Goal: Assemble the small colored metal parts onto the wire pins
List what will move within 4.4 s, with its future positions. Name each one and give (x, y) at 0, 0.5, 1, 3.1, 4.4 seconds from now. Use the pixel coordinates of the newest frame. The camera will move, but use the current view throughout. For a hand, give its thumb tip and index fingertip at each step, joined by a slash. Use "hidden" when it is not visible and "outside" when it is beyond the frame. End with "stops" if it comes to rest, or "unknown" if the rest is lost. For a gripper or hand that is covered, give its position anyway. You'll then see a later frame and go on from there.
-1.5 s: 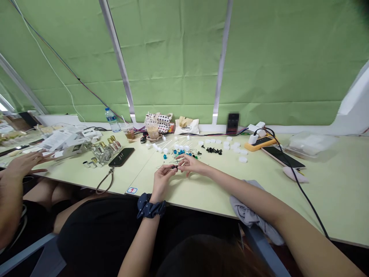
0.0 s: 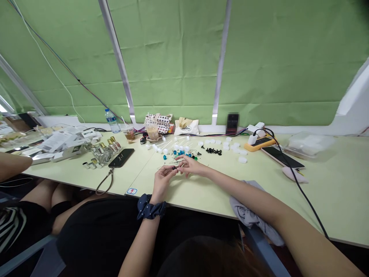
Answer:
bunch of black-headed pins: (176, 168) (177, 167) (176, 168) (278, 179) (194, 154)
left hand: (177, 171)/(174, 168) (177, 171)/(174, 168) (176, 171)/(174, 167) (185, 157)/(188, 154) (186, 171)/(192, 171)
right hand: (177, 166)/(176, 161) (177, 164)/(176, 162) (177, 167)/(174, 163) (263, 164)/(245, 160) (194, 140)/(195, 138)

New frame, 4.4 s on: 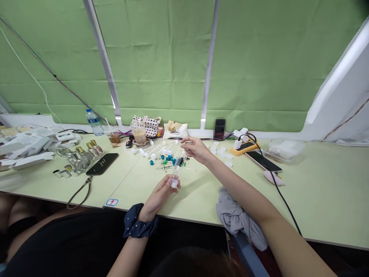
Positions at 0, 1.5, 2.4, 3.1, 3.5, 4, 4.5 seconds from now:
bunch of black-headed pins: (181, 162) (181, 163) (178, 163) (169, 168) (170, 168) (173, 170) (175, 170)
clear tube with white base: (178, 167) (179, 167) (177, 166) (168, 170) (169, 170) (173, 169) (176, 168)
thin wire pin: (192, 169) (192, 169) (192, 169) (189, 170) (188, 169) (186, 153) hidden
left hand: (172, 180)/(178, 179) (173, 179)/(178, 180) (173, 178)/(176, 177) (169, 177)/(169, 176) (170, 177)/(169, 176) (172, 179)/(170, 177) (176, 182)/(174, 179)
right hand: (180, 147)/(182, 144) (184, 140)/(183, 152) (182, 145)/(180, 149) (191, 174)/(192, 171) (191, 172)/(192, 171) (189, 151)/(190, 152) (185, 145)/(183, 147)

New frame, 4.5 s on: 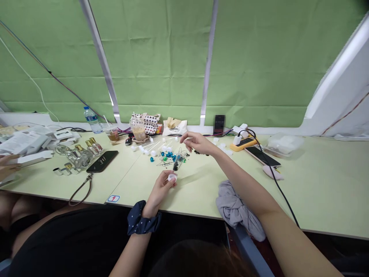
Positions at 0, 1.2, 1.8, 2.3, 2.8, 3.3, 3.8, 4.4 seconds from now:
bunch of black-headed pins: (175, 166) (176, 168) (174, 167) (171, 166) (170, 166) (170, 167) stops
left hand: (176, 177)/(175, 174) (177, 178)/(176, 175) (176, 177)/(176, 174) (173, 175)/(173, 173) stops

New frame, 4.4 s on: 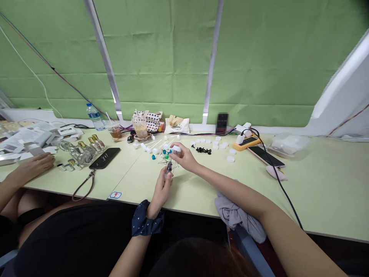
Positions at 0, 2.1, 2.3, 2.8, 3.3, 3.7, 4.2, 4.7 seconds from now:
clear tube with white base: (171, 163) hidden (205, 135) (196, 136) stops

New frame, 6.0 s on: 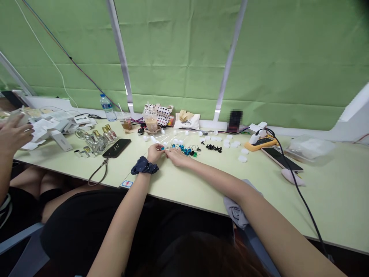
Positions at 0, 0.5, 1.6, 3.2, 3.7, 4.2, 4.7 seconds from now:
bunch of blue-headed pins: (163, 149) (166, 150) stops
left hand: (165, 151)/(164, 148) (172, 153)/(167, 150) (174, 155)/(174, 151) (172, 150)/(171, 148) stops
right hand: (173, 156)/(167, 157) (174, 148)/(170, 148) (175, 140)/(174, 142) (199, 153)/(196, 154) (182, 163)/(180, 162) (179, 162)/(178, 163) (192, 153)/(190, 149)

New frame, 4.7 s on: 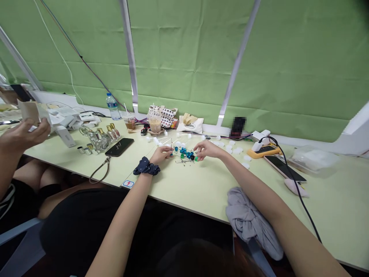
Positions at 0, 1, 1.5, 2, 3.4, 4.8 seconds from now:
right hand: (195, 157)/(194, 152) (194, 164)/(190, 165) (193, 165)/(190, 165) (193, 166)/(189, 167) (192, 165)/(188, 167) (180, 153)/(176, 153)

